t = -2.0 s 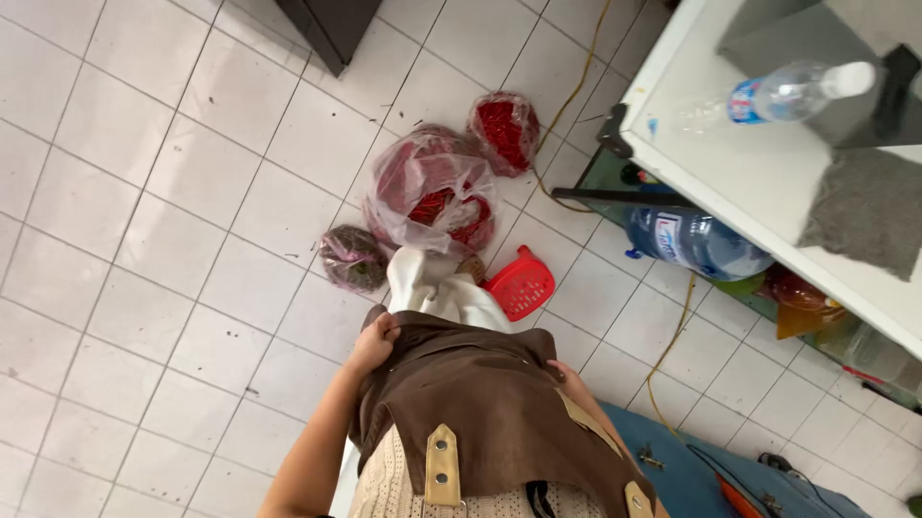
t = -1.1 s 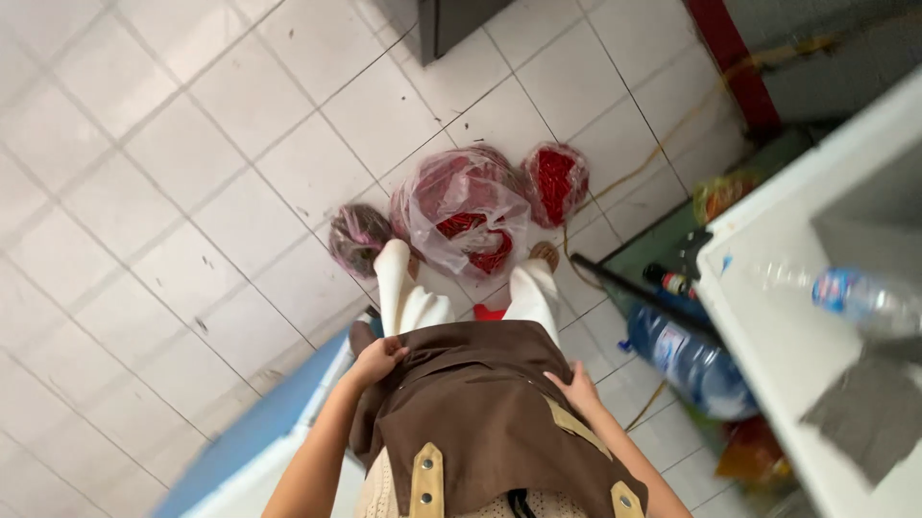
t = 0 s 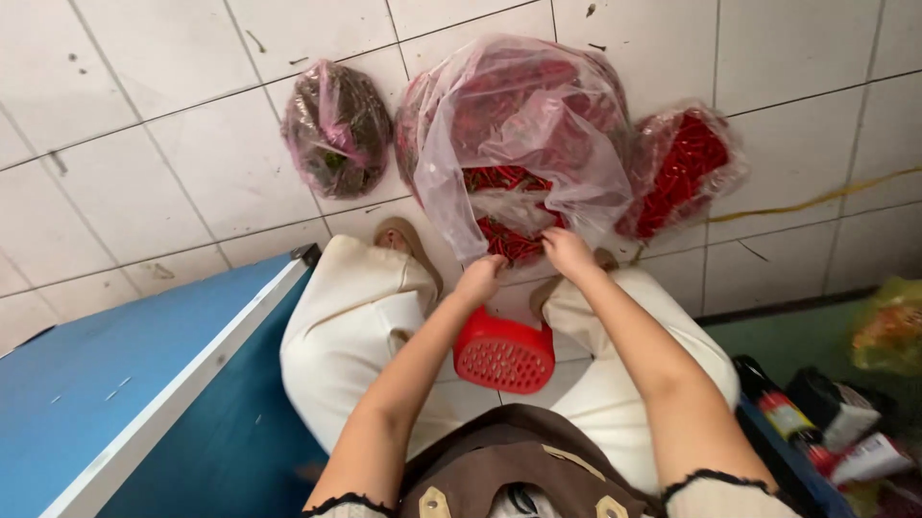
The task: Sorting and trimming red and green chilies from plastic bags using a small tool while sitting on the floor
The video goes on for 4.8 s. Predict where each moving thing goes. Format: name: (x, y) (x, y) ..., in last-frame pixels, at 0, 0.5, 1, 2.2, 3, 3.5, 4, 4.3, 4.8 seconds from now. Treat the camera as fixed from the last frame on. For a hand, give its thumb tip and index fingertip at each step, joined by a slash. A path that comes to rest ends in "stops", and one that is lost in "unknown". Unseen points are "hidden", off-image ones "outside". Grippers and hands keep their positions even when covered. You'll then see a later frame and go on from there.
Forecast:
left hand: (499, 271)/(507, 262) (465, 222)/(466, 219) (522, 213)/(519, 212) (530, 196)/(516, 204) (516, 191)/(511, 185) (531, 189)/(536, 184) (493, 181)/(528, 168) (493, 164)/(516, 145) (470, 151)/(492, 122)
right hand: (542, 241)/(541, 232) (536, 232)/(535, 228) (561, 189)/(566, 188) (536, 204)/(540, 200) (550, 185)/(557, 187) (549, 187)/(546, 181) (504, 234)/(501, 224) (501, 232)/(501, 232) (486, 249)/(485, 249)

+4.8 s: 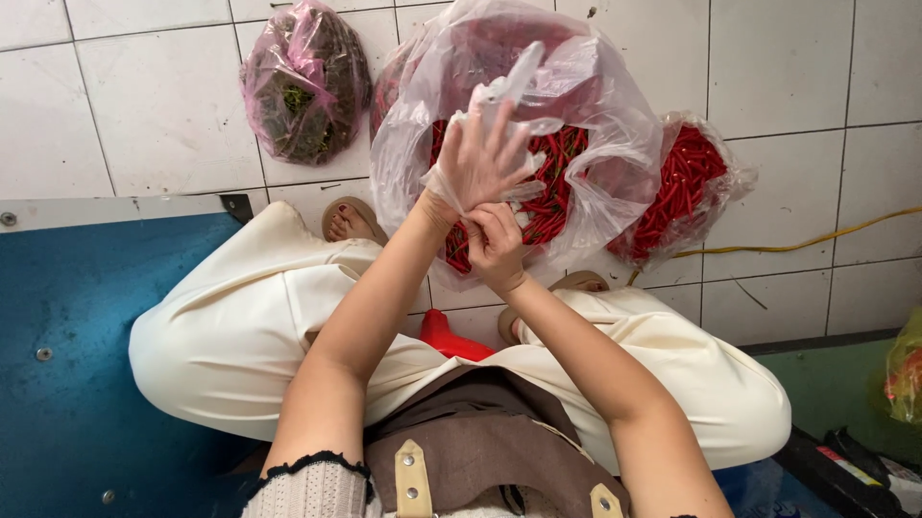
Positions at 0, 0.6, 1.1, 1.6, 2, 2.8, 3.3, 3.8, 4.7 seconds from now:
left hand: (460, 109)/(489, 81) (339, 64)/(391, 24) (344, 68)/(404, 29) (458, 48)/(466, 76) (507, 116)/(509, 129) (545, 175)/(556, 161) (566, 183)/(537, 175) (575, 169)/(567, 158) (595, 226)/(591, 225)
right hand: (464, 218)/(464, 217) (446, 224)/(441, 214) (483, 216)/(485, 213) (581, 139)/(580, 137) (554, 144)/(556, 141) (536, 210)/(535, 200) (622, 135)/(581, 101) (565, 136)/(546, 130) (587, 159)/(615, 84)

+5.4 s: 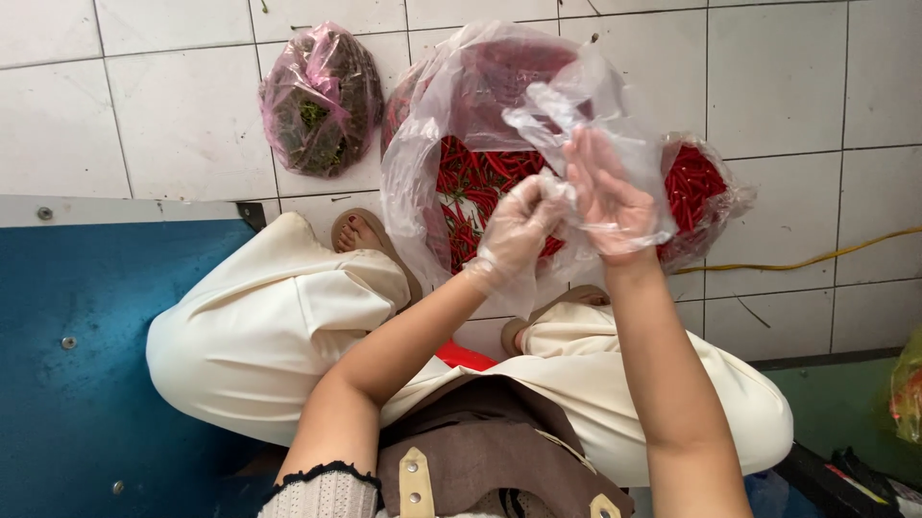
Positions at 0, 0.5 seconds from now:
left hand: (569, 194)/(570, 198) (586, 228)/(574, 195)
right hand: (604, 178)/(600, 129) (647, 165)/(607, 127)

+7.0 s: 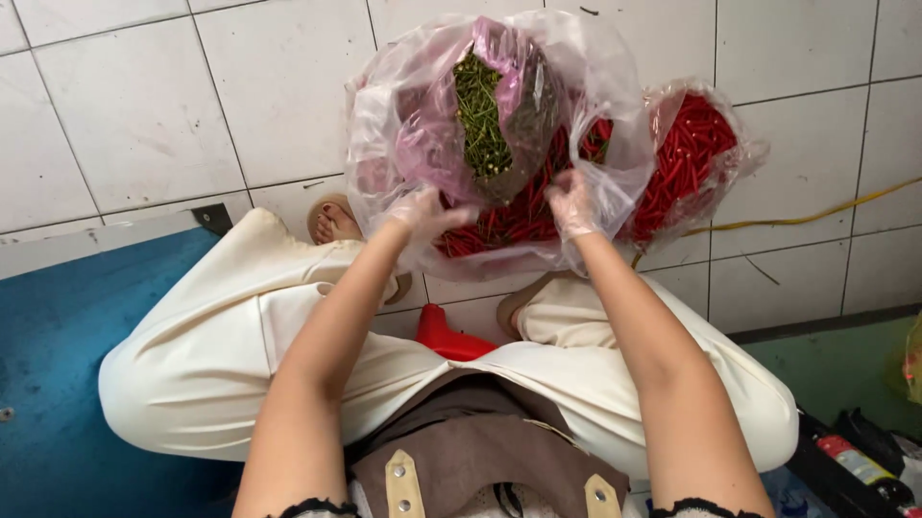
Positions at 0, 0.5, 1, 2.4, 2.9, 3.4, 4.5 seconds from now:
handful of red chilies: hidden hidden hidden (549, 169) (560, 193) (562, 185) (554, 204)
left hand: (470, 217)/(439, 215) (410, 112)/(421, 138) (403, 178)/(398, 174) (526, 174)/(532, 168) (557, 218)/(550, 228) (542, 217)/(549, 218) (545, 217)/(547, 216)
right hand: (546, 182)/(558, 170) (571, 125)/(563, 114) (537, 178)/(563, 155) (540, 180)/(539, 171) (556, 168)/(550, 188) (575, 164)/(558, 179) (565, 173)/(545, 201)

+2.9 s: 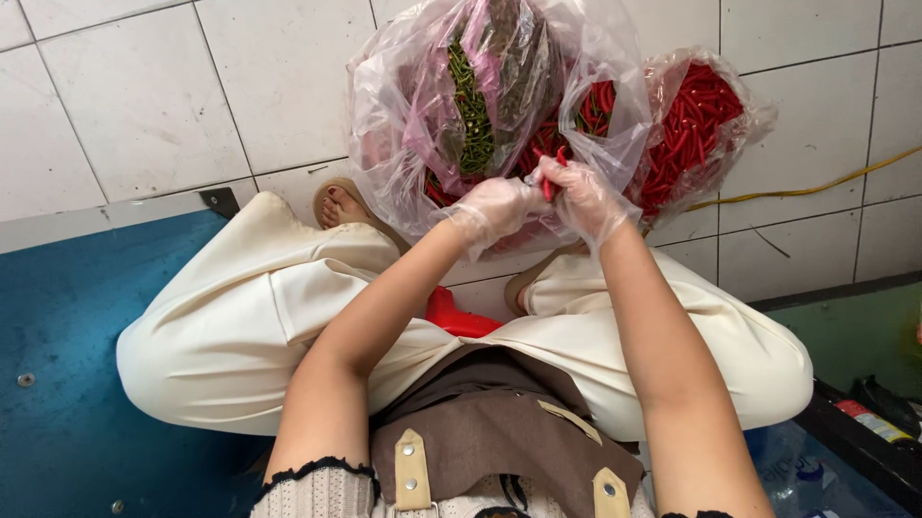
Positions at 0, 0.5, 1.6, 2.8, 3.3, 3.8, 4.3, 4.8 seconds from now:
handful of red chilies: hidden hidden hidden hidden (563, 196) (541, 205) (553, 183) (562, 172)
left hand: (549, 200)/(544, 210) (536, 201)/(543, 202) (538, 200)/(541, 200) (512, 276)/(509, 272) (503, 215)/(516, 205) (537, 190)/(534, 192) (523, 185)/(532, 176) (517, 176)/(516, 175)
right hand: (546, 151)/(542, 172) (564, 146)/(549, 162) (554, 154)/(535, 183) (527, 194)/(533, 196) (544, 226)/(551, 233) (545, 225)/(549, 219) (548, 200)/(550, 197) (561, 181)/(552, 172)

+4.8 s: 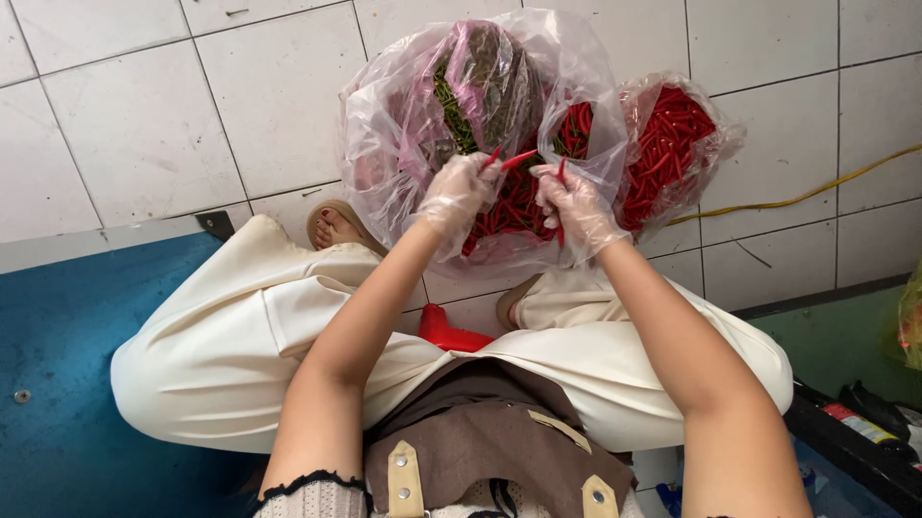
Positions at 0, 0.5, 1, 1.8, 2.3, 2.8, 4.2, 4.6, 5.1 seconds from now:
handful of red chilies: (545, 170) (542, 185) (554, 177) (564, 177) (567, 176) (585, 165) (552, 171) (535, 182) (540, 185)
left hand: (501, 174)/(501, 174) (509, 195)/(515, 172) (513, 200)/(532, 200) (511, 158)/(517, 154) (530, 219)/(553, 203) (503, 178)/(488, 127) (523, 197)/(531, 182) (525, 207)/(527, 200) (525, 211)/(532, 200)
right hand: (544, 178)/(536, 170) (525, 175)/(524, 179) (555, 151)/(554, 179) (563, 145)/(557, 165) (574, 140)/(559, 161) (601, 127)/(587, 146) (573, 144)/(552, 149) (553, 160)/(533, 168) (561, 168)/(541, 173)

